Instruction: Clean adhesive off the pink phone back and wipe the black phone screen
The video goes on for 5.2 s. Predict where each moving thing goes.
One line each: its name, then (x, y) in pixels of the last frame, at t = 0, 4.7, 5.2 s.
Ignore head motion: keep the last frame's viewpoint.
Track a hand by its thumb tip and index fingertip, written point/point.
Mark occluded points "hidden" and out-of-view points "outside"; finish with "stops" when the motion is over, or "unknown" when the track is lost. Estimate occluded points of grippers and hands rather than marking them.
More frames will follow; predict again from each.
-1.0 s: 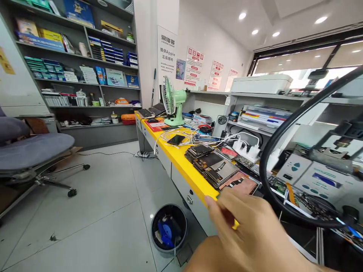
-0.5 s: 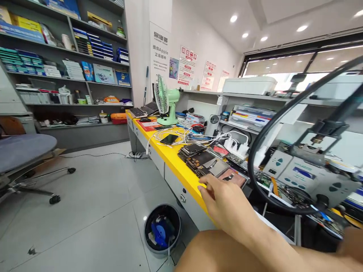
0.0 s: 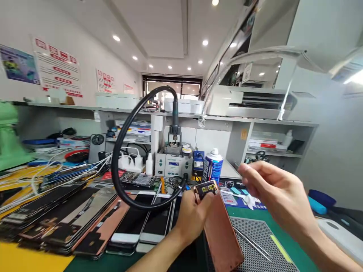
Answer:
phone screen panel with pink back and black front: (218, 227) hidden (230, 232)

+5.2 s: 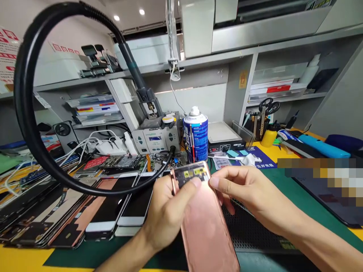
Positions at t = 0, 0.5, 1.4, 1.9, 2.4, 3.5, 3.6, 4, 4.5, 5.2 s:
phone screen panel with pink back and black front: (204, 225) (190, 207) (198, 164) (208, 207) (197, 177) (189, 182) (191, 182) (197, 185) (209, 193) (216, 204)
small white wiping cloth: (248, 159) (248, 159) (248, 159) (248, 159) (248, 159) (248, 159) (248, 159) (248, 159) (253, 160) (231, 168)
metal tweezers: hidden hidden (246, 210) (246, 210) (246, 210) (284, 127) (289, 124) (242, 158) (253, 175) hidden
left hand: (202, 178)/(202, 196) (182, 165)/(180, 181) (173, 176)/(193, 168) (195, 161)/(257, 224) (186, 154)/(219, 172) (185, 163)/(216, 182) (186, 163)/(216, 183) (191, 162)/(224, 186) (195, 163)/(238, 201) (201, 175)/(245, 223)
right hand: (208, 180)/(215, 195) (204, 199)/(218, 218) (229, 176)/(224, 187) (253, 169)/(237, 166) (258, 149)/(257, 144) (257, 154)/(256, 146) (263, 149)/(264, 142) (251, 160)/(251, 154) (250, 153)/(249, 153) (226, 162)/(221, 157)

